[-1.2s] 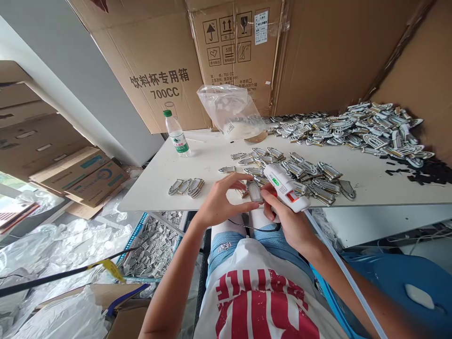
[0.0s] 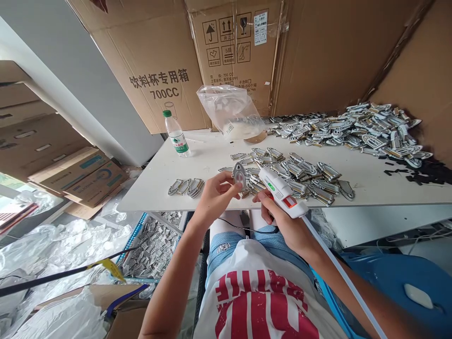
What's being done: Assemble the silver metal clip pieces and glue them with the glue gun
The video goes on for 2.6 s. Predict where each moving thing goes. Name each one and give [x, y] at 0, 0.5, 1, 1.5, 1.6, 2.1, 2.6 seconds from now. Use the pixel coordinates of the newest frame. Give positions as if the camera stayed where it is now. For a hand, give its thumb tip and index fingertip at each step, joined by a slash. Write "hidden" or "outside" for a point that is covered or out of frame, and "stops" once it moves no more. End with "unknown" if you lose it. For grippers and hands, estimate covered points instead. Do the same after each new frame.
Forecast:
white hot glue gun: [281, 193] [271, 197] [271, 197] [273, 197] stops
right hand: [259, 190]/[257, 205] [251, 198]/[253, 216] [252, 197]/[254, 215] [254, 198]/[263, 218] [254, 198]/[266, 220] [254, 200]/[271, 222] [255, 200]/[273, 223]

